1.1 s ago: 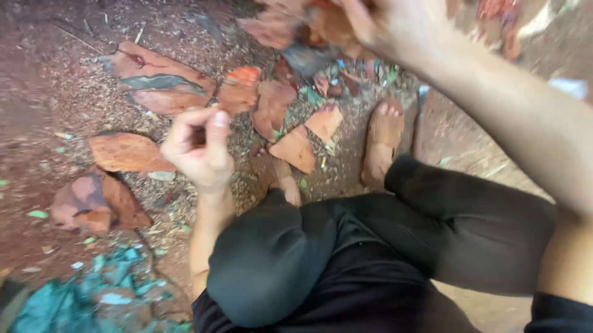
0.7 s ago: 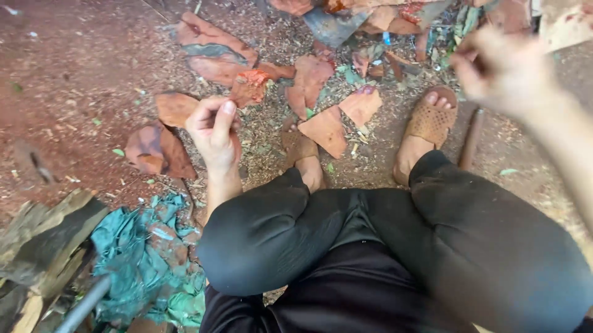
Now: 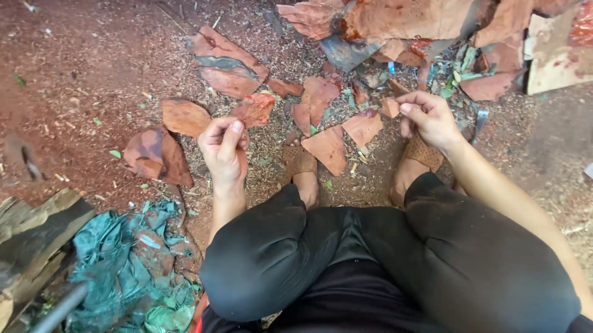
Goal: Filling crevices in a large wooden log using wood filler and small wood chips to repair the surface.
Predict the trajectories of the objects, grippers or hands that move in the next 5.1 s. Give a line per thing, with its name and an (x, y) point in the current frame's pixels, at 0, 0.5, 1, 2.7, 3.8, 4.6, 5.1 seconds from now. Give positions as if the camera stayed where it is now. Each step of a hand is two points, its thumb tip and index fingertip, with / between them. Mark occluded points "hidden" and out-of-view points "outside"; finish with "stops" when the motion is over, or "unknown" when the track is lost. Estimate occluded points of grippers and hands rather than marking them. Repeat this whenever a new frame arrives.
wood chip tipped with red filler: (254, 109) (285, 107) (456, 103) hidden (280, 113) (288, 119) (289, 118)
small pale wood wedge: (390, 107) (389, 122) hidden hidden outside (321, 4) outside
left hand: (238, 121)/(239, 122) (263, 114)/(267, 119) (441, 97)/(438, 97) unknown
right hand: (406, 107)/(400, 99) (402, 120)/(398, 122) (403, 128)/(403, 124) (389, 132)/(393, 121) outside outside outside

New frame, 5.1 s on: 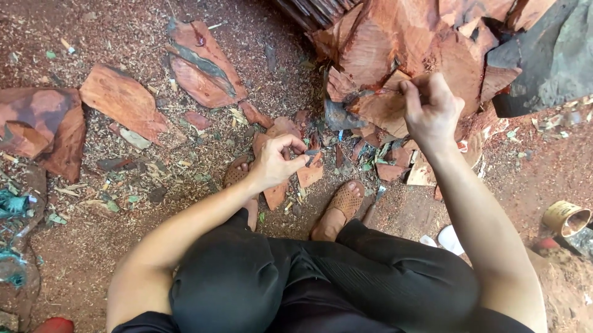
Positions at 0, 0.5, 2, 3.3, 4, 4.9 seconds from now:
wood chip tipped with red filler: (312, 154) (315, 153) (321, 155) (433, 138) hidden hidden
flat wooden filler spreader: hidden hidden hidden (453, 193) (458, 154) hidden
left hand: (307, 159)/(307, 148) (308, 157)/(309, 149) (302, 157)/(309, 148) (422, 145)/(416, 153) (363, 227)/(364, 221) (321, 191)/(316, 181)
right hand: (402, 79)/(408, 84) (455, 80)/(457, 88) (475, 95)/(478, 94) (442, 202)/(446, 203) (470, 164)/(474, 162) (408, 76)/(416, 87)

